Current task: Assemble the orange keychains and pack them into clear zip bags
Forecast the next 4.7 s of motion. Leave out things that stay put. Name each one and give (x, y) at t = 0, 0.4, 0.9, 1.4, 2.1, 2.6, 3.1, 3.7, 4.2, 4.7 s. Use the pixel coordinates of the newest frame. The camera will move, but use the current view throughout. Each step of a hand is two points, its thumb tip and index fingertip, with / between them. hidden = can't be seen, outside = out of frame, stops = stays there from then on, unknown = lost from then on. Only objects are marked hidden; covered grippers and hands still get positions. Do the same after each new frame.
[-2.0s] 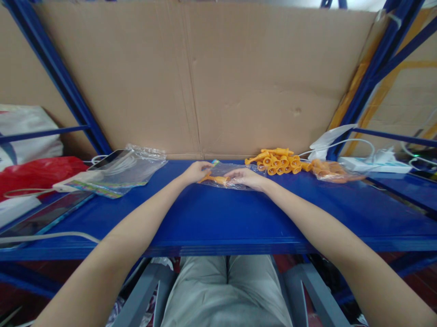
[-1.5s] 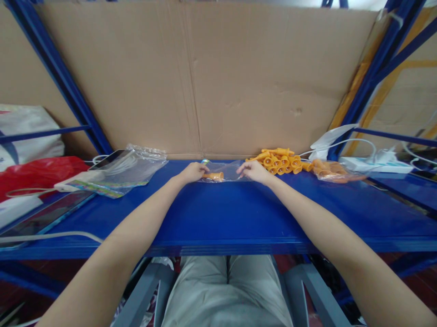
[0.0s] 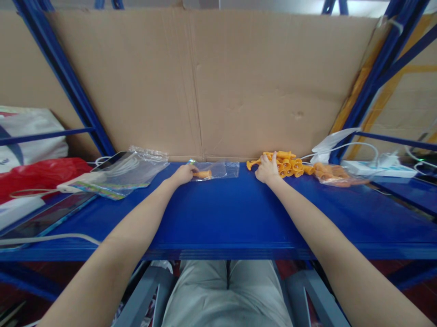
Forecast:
clear zip bag with colorful edge: (213, 170) (213, 170) (213, 171) (222, 174) (225, 174) (229, 177) (236, 180) (235, 180) (234, 178) (222, 175)
orange horn-shaped keychain: (201, 174) (200, 174) (201, 174) (208, 177) (213, 178) (219, 182) (224, 184) (222, 182) (222, 182) (211, 180)
orange horn-shaped keychain: (259, 161) (258, 161) (248, 157) (238, 170) (234, 171) (232, 173) (232, 172) (226, 171) (226, 171) (213, 170)
left hand: (190, 173)/(199, 174) (190, 173)/(199, 173) (190, 173)/(200, 173) (198, 172)/(207, 173) (204, 172)/(206, 167) (211, 174)/(212, 168) (217, 175)/(219, 170) (216, 175)/(220, 169) (216, 174)/(218, 168) (203, 167)/(202, 172)
right hand: (256, 168)/(257, 164) (256, 169)/(256, 164) (253, 164)/(250, 161) (245, 174)/(242, 176) (243, 172)/(241, 166) (241, 177)/(240, 176) (239, 176)/(238, 178) (236, 177)/(234, 168) (237, 175)/(238, 170) (248, 168)/(244, 171)

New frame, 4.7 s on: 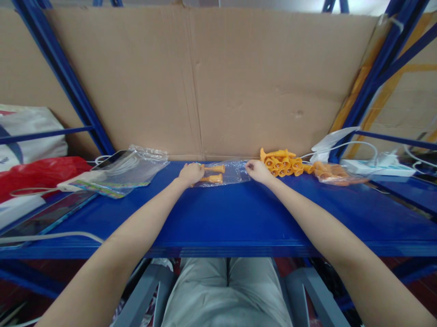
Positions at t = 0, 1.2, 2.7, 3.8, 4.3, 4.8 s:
orange horn-shaped keychain: (275, 153) (275, 153) (270, 148) (251, 178) (242, 173) (242, 172)
left hand: (203, 166)/(201, 171) (213, 170)/(211, 167) (212, 171)/(211, 167) (209, 170)/(209, 166) (213, 173)/(214, 168) (217, 172)/(216, 170)
right hand: (247, 167)/(243, 169) (266, 161)/(266, 157) (265, 145)/(266, 140) (258, 181)/(260, 183) (252, 173)/(250, 174) (250, 175)/(250, 172)

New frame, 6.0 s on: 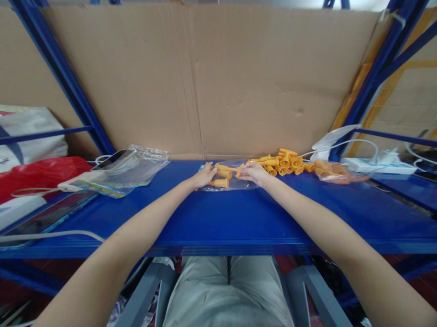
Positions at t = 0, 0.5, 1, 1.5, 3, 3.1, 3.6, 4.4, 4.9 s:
left hand: (217, 168)/(212, 162) (211, 162)/(212, 158) (215, 164)/(217, 164) (219, 171)/(218, 165) (220, 172)/(221, 167) (220, 170)/(221, 167) (219, 173)/(220, 171) (218, 171)/(219, 174) (215, 171)/(216, 172)
right hand: (238, 172)/(242, 168) (237, 172)/(240, 170) (236, 173)/(234, 168) (237, 176)/(234, 173) (232, 184)/(227, 182) (231, 184)/(226, 183) (231, 184)/(219, 176) (228, 185)/(220, 181) (258, 162)/(254, 163)

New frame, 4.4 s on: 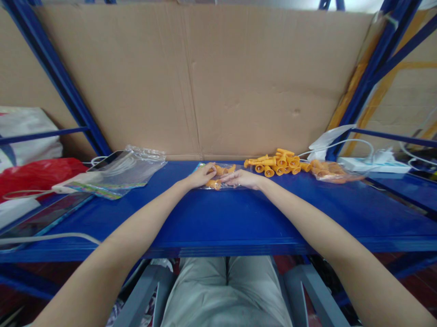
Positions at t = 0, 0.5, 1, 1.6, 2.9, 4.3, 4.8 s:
clear zip bag with colorful edge: (223, 177) (220, 174) stops
orange horn-shaped keychain: (257, 162) (256, 162) (256, 161) (252, 154) (240, 176) (229, 171) (222, 171)
left hand: (216, 172)/(217, 174) (213, 171)/(214, 173) (209, 169)/(209, 171) (209, 169)/(210, 170) (210, 168)/(211, 165) (208, 165)/(211, 165) (201, 160)/(202, 164)
right hand: (225, 186)/(218, 182) (256, 162)/(252, 163) (255, 170)/(255, 161) (251, 161)/(245, 157) (235, 176)/(236, 173) (238, 169)/(232, 166) (231, 175)/(232, 174)

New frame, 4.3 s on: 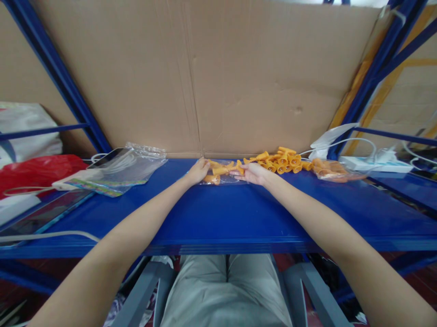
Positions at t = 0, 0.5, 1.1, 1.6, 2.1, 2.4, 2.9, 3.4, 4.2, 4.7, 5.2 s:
clear zip bag with colorful edge: (218, 172) (218, 172) (216, 171) (213, 168) (213, 168) (214, 167) (214, 168) (214, 168) (224, 170) (226, 170) (229, 171)
orange horn-shaped keychain: (230, 169) (222, 169) (218, 167) (215, 164) (215, 165) (216, 164) (216, 164) (215, 163) hidden hidden hidden
orange horn-shaped keychain: (257, 158) (257, 158) (257, 158) (256, 159) (257, 160) (254, 159) (252, 164) (255, 160) (239, 168) (234, 168) (233, 169)
left hand: (208, 163)/(211, 163) (201, 158)/(202, 162) (205, 159)/(211, 166) (205, 163)/(208, 166) (206, 164)/(210, 168) (207, 164)/(210, 167) (206, 163)/(209, 166) (199, 160)/(199, 159) (208, 163)/(210, 162) (214, 162)/(217, 160) (220, 167)/(225, 167)
right hand: (238, 168)/(233, 164) (231, 173)/(233, 172) (231, 171)/(228, 170) (255, 167)/(249, 157) (251, 167)/(245, 159) (242, 168)/(243, 168) (253, 170)/(248, 162) (257, 163)/(256, 161) (238, 171)/(237, 170) (237, 171)/(236, 172) (243, 165)/(243, 166)

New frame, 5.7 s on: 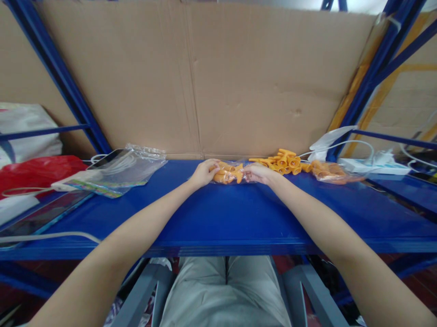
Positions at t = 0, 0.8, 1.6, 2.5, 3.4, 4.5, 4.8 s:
clear zip bag with colorful edge: (229, 173) (223, 173) (223, 172) (226, 174) (224, 180) (230, 187) (230, 187)
left hand: (217, 168)/(218, 170) (209, 161)/(208, 161) (210, 162)/(209, 163) (215, 167)/(216, 166) (215, 167)/(216, 174) (214, 166)/(214, 166) (213, 168)/(210, 168)
right hand: (240, 173)/(240, 171) (235, 174)/(235, 169) (235, 174)/(232, 167) (233, 173)/(242, 180) (243, 169)/(244, 172) (244, 167)/(244, 166) (244, 166)/(241, 166)

